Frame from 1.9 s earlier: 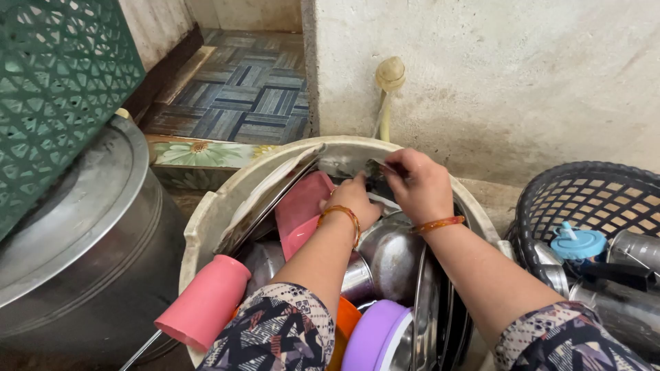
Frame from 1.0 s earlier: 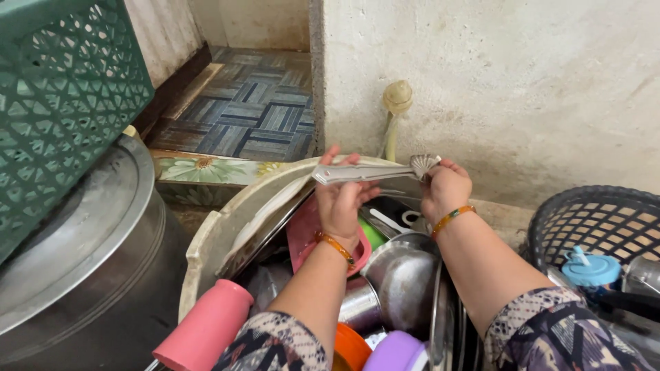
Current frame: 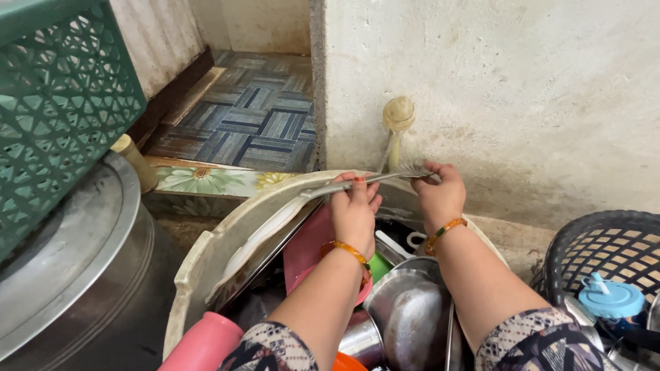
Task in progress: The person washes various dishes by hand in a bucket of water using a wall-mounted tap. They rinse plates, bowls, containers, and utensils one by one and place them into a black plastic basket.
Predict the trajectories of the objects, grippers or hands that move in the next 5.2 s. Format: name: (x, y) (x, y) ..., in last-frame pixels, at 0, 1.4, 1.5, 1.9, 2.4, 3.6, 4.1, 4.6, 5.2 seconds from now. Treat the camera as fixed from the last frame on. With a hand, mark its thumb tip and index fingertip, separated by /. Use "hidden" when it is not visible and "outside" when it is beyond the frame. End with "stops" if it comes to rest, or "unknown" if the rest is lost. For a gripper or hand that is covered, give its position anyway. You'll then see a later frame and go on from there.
steel serving spoon with shell-shaped head: (371, 179) (352, 153) (342, 152) (337, 166) (375, 188) (428, 237) (506, 264) (607, 322) outside
left hand: (359, 178)/(359, 175) (325, 141)/(335, 146) (313, 143)/(321, 146) (314, 157)/(319, 155) (319, 176)/(309, 172) (433, 208)/(359, 209) (510, 259)/(449, 214) (633, 310)/(621, 297) outside
right hand: (414, 179)/(425, 164) (421, 192)/(436, 169) (411, 191)/(425, 163) (403, 190)/(416, 160) (456, 183)/(464, 175) (504, 288)/(494, 251) (579, 299)/(563, 262) outside outside

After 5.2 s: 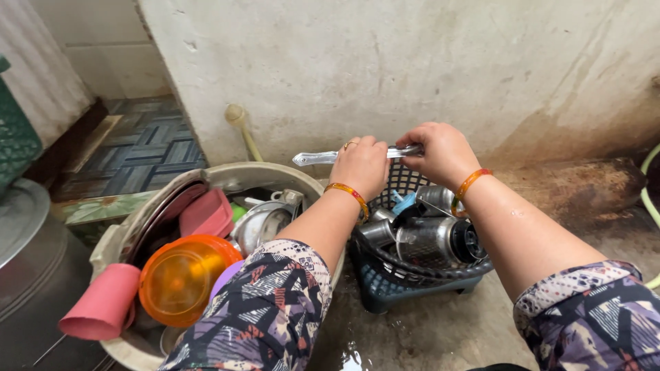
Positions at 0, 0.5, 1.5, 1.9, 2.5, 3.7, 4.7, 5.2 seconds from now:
steel serving spoon with shell-shaped head: (361, 156) (395, 168) (392, 198) (387, 200) (392, 204) (387, 206) stops
left hand: (387, 159)/(381, 158) (406, 173)/(396, 167) (389, 214)/(387, 183) (392, 218)/(387, 203) (380, 204)/(383, 201) (384, 208)/(374, 174) (337, 183)/(323, 148) (285, 193)/(267, 155)
right hand: (405, 160)/(403, 147) (436, 172)/(433, 162) (419, 193)/(413, 190) (416, 189)/(409, 187) (399, 187)/(397, 179) (402, 183)/(406, 167) (350, 173)/(352, 145) (299, 188)/(296, 157)

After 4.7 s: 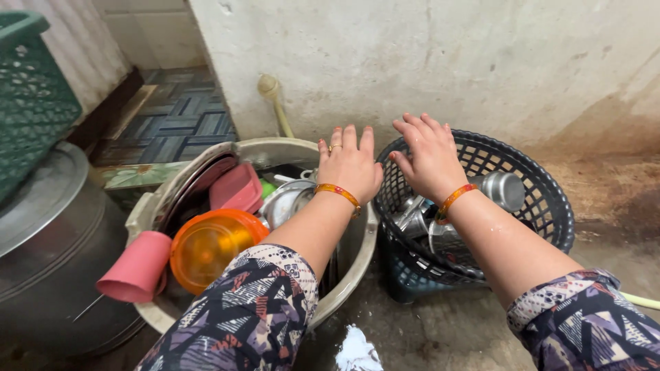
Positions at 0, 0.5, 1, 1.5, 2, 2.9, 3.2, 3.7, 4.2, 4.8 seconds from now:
white plate with red flower pattern: (191, 182) (191, 182) (191, 182) (191, 182) (191, 182) (194, 183) (202, 183) (237, 172) (273, 150) (283, 161)
left hand: (378, 167)/(366, 126) (321, 175)/(304, 132) (277, 184)/(256, 146) (267, 190)/(243, 157) (267, 197)/(263, 180) (212, 172)/(206, 162) (228, 165)/(218, 169) (259, 184)/(260, 180) (274, 181)/(272, 179) (275, 194)/(274, 190)
right hand: (393, 156)/(398, 124) (336, 170)/(335, 136) (289, 177)/(285, 143) (269, 188)/(266, 158) (274, 195)/(275, 175) (265, 222)/(271, 192) (266, 221)/(271, 193) (265, 213)/(296, 165) (313, 160)/(340, 136) (350, 157)/(338, 156)

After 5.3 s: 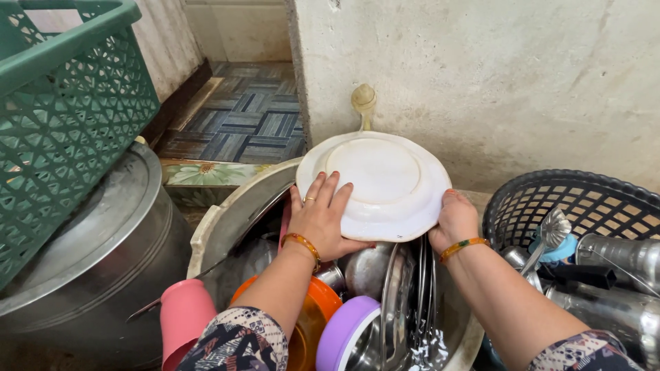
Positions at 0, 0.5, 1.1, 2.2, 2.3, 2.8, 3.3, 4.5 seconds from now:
white plate with red flower pattern: (373, 184) (375, 185) (405, 185) (337, 176) (337, 176) (342, 188) (429, 154) (356, 181)
left hand: (369, 247)/(347, 185) (367, 244)/(331, 175) (357, 221)/(325, 181) (280, 193)/(276, 193) (284, 195)/(279, 196) (265, 196)/(280, 198) (293, 196)/(293, 191) (295, 197)/(262, 187)
right hand: (450, 190)/(438, 184) (450, 191)/(440, 185) (480, 201)/(474, 196) (407, 199)/(402, 183) (409, 197)/(403, 180) (413, 196)/(412, 192) (506, 183)/(495, 182) (426, 189)/(419, 178)

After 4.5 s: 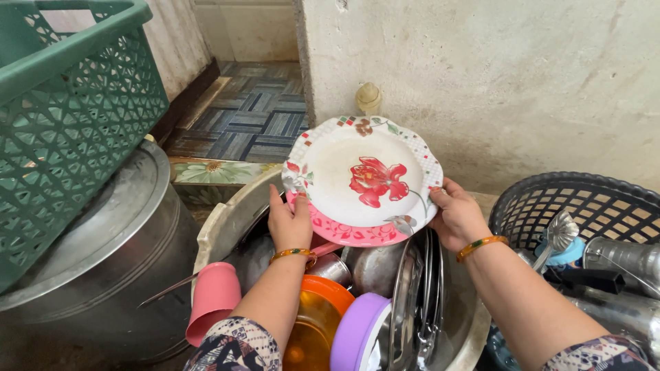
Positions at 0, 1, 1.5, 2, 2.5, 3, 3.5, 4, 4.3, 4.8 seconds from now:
white plate with red flower pattern: (363, 180) (389, 181) (352, 179) (362, 188) (382, 192) (387, 185) (411, 195) (456, 199) (488, 185) (570, 167)
left hand: (302, 196)/(270, 185) (336, 208)/(331, 202) (303, 206)/(293, 188) (293, 210)/(287, 184) (276, 194)/(299, 187) (293, 194)/(309, 198) (312, 182)/(338, 169) (391, 189)/(397, 184) (440, 200)/(428, 178) (541, 197)/(541, 186)
right hand: (433, 189)/(426, 178) (459, 191)/(468, 169) (425, 199)/(427, 181) (433, 185)/(429, 180) (479, 177)/(470, 153) (473, 176)/(476, 175) (531, 181)/(504, 193) (558, 208)/(567, 190) (563, 215)/(574, 194) (592, 214)/(593, 199)

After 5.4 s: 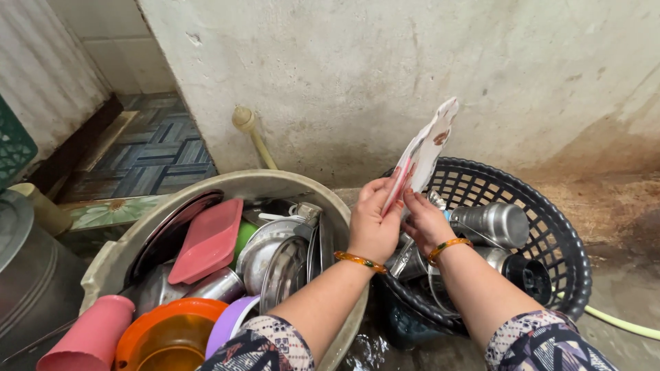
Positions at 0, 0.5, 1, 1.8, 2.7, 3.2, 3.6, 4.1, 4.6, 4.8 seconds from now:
white plate with red flower pattern: (419, 160) (414, 173) (427, 186) (429, 192) (417, 194) (418, 198) (429, 204) stops
left hand: (397, 202)/(402, 178) (399, 216)/(406, 181) (404, 228)/(406, 192) (415, 235)/(412, 196) (413, 218)/(362, 185) (392, 223)/(370, 176) (412, 221)/(425, 191) (410, 226)/(432, 186) (415, 220)/(399, 170) (387, 212)/(371, 162)
right hand: (409, 189)/(405, 190) (402, 207)/(395, 204) (413, 208)/(400, 218) (399, 260)/(402, 240) (410, 253)/(411, 233) (418, 236)/(430, 198) (437, 235)/(444, 200) (450, 238)/(464, 200) (439, 213)/(463, 171) (429, 209)/(451, 165)

